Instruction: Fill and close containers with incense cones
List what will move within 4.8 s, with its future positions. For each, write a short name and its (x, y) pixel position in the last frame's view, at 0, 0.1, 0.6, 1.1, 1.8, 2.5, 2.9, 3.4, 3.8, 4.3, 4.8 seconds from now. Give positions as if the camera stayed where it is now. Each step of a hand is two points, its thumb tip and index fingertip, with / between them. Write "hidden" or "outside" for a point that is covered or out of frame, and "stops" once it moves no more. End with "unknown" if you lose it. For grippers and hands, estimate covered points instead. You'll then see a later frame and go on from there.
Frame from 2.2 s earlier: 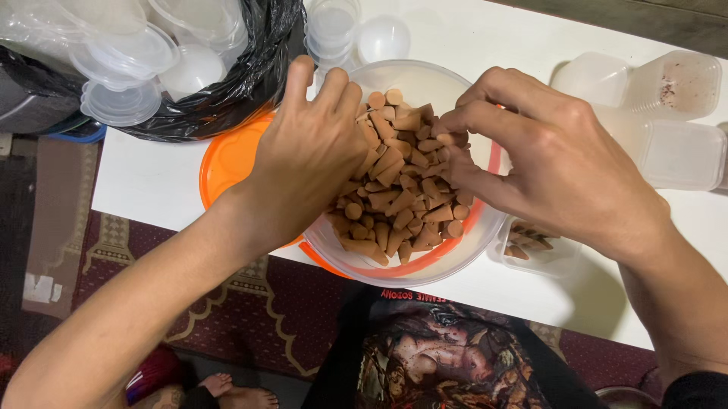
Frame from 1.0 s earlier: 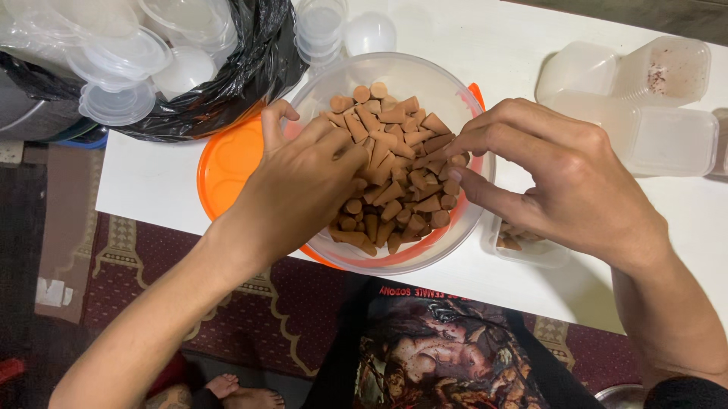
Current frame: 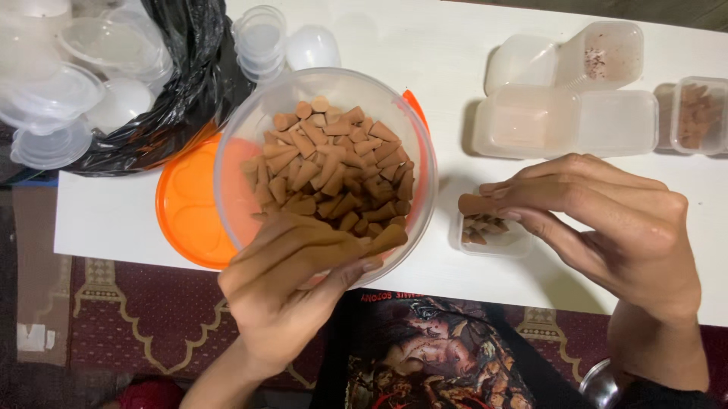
brown incense cone: (478, 204) (489, 211) (538, 240) (517, 237) (512, 239) (508, 240) stops
brown incense cone: (387, 240) (406, 250) (521, 273) hidden hidden (494, 238) stops
left hand: (365, 254)/(363, 249) (395, 271)/(383, 271) (509, 291)/(524, 272) (497, 242)/(508, 236) (495, 243)/(491, 242) (488, 249)/(491, 232) (483, 257)/(485, 205) (481, 255)/(483, 205) (478, 256)/(483, 205) stops
right hand: (505, 214)/(500, 199) (525, 223)/(514, 210) (569, 265)/(550, 247) (528, 252)/(516, 242) (515, 246)/(510, 250) (515, 245)/(510, 252) (512, 255)/(507, 247) (509, 253)/(510, 248) (509, 252)/(507, 247) (513, 255)/(510, 245) (508, 257)/(514, 255)

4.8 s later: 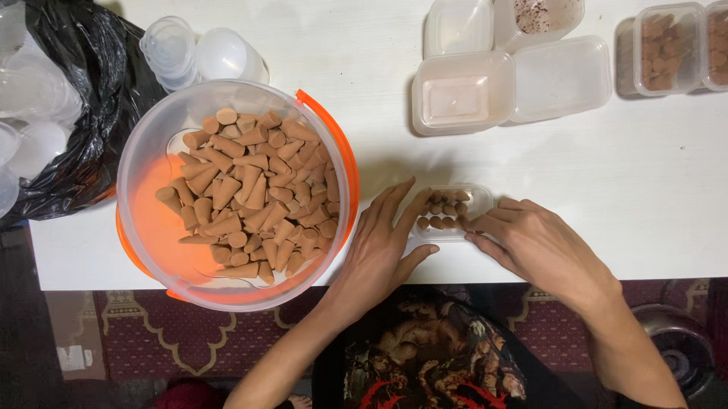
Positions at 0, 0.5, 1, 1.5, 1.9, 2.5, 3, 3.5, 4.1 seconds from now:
left hand: (435, 246)/(428, 191) (432, 244)/(419, 189) (431, 245)/(420, 190) (433, 246)/(421, 188) (435, 246)/(422, 189) (435, 247)/(424, 191) (435, 246)/(422, 190) (435, 247)/(421, 191) (400, 366)/(398, 315)
right hand: (466, 239)/(474, 234) (474, 237)/(480, 233) (469, 230)/(472, 230) (466, 232)/(472, 232) (467, 237)/(474, 241) (469, 234)/(475, 229) (466, 233)/(473, 230) (472, 233)/(478, 231) (507, 202)/(497, 194)

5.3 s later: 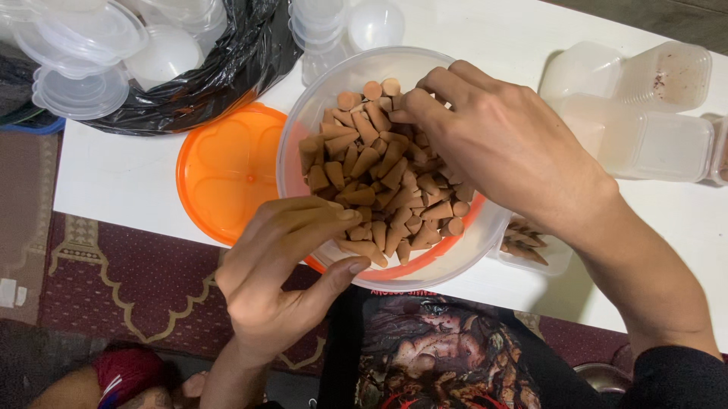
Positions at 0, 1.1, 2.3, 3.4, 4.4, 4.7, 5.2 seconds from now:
brown incense cone: hidden (493, 164) (618, 236) hidden hidden hidden (584, 249)
brown incense cone: hidden hidden (539, 307) (530, 232) (555, 240) stops
left hand: (363, 256)/(341, 224) (344, 114)/(359, 135) (569, 329)/(565, 291) (542, 239)/(545, 221) (560, 243)/(573, 233) (561, 247)/(585, 239) (527, 276)/(528, 205)
right hand: (453, 129)/(423, 108) (498, 172)/(502, 155) (635, 256)/(628, 236) (552, 243)/(559, 238) (586, 260)/(593, 238) (579, 260)/(589, 242) (591, 263)/(592, 251)

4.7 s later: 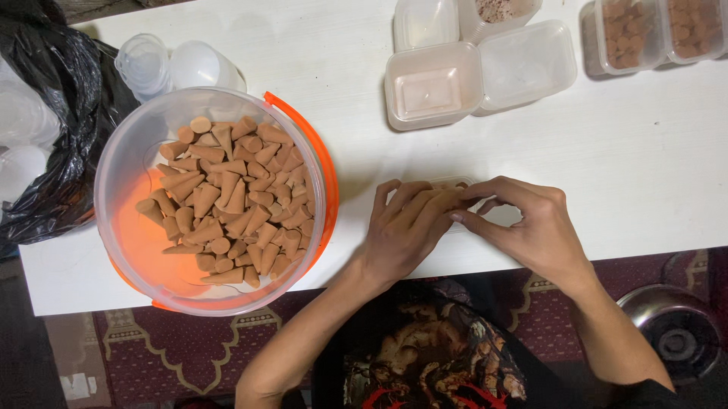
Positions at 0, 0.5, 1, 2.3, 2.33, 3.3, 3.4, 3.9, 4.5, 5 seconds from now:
left hand: (450, 205)/(457, 193) (434, 244)/(401, 177) (437, 241)/(412, 175) (369, 353)/(368, 317) (359, 361)/(356, 329) (150, 204)/(143, 189) (150, 189)/(157, 163) (194, 164)/(203, 140) (200, 167)/(211, 152) (175, 161)/(191, 156)
right hand: (459, 215)/(461, 195) (474, 214)/(469, 202) (464, 213)/(466, 211) (444, 197)/(441, 187) (437, 198)/(436, 187) (283, 157)/(251, 142) (283, 135)/(246, 133) (280, 130)/(278, 143) (286, 132)/(273, 140) (232, 172)/(242, 160)

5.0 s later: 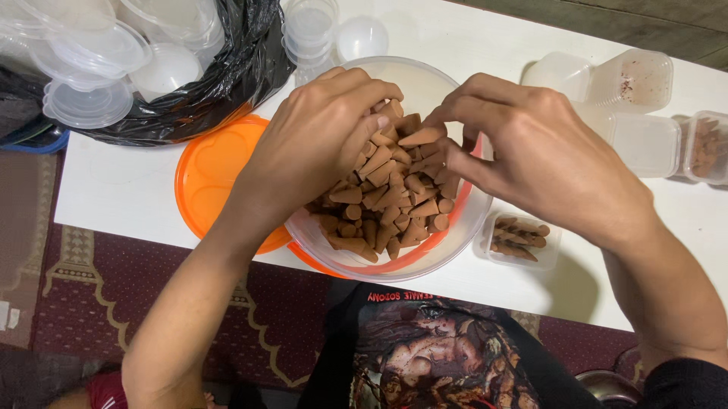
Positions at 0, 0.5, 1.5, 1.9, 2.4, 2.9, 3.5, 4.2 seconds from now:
brown incense cone: (391, 110) (386, 91) (373, 86) (376, 92) (378, 100) (392, 95) (605, 286) (510, 214)
brown incense cone: hidden hidden hidden hidden (431, 158) (524, 171) (571, 228) hidden
left hand: (380, 118)/(389, 119) (374, 103)/(392, 87) (372, 96)/(387, 81) (376, 99)/(388, 84) (385, 109)/(387, 101) (400, 87)/(387, 77) (604, 292)/(610, 289) (509, 218)/(501, 204)
right hand: (440, 147)/(444, 139) (457, 122)/(447, 127) (420, 148)/(412, 145) (418, 151)/(426, 155) (441, 171)/(408, 137) (515, 191)/(529, 161) (574, 245)/(579, 218) (531, 241)/(536, 240)

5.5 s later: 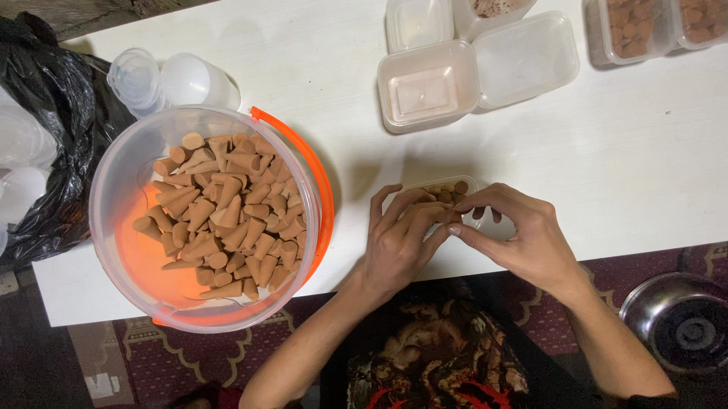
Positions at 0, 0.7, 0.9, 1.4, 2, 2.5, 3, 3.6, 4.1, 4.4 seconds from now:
left hand: (456, 220)/(446, 216) (451, 251)/(424, 186) (446, 245)/(420, 185) (444, 243)/(420, 187) (465, 247)/(450, 197) (460, 234)/(459, 194) (460, 235)/(451, 192) (458, 264)/(447, 215) (256, 360)/(235, 320) (168, 278)/(115, 257)
right hand: (454, 228)/(456, 208) (474, 234)/(482, 222) (466, 229)/(471, 215) (466, 227)/(470, 211) (468, 221)/(474, 219) (476, 216)/(475, 202) (482, 218)/(478, 197) (485, 205)/(486, 188) (387, 209)/(377, 194) (254, 209)/(246, 196)

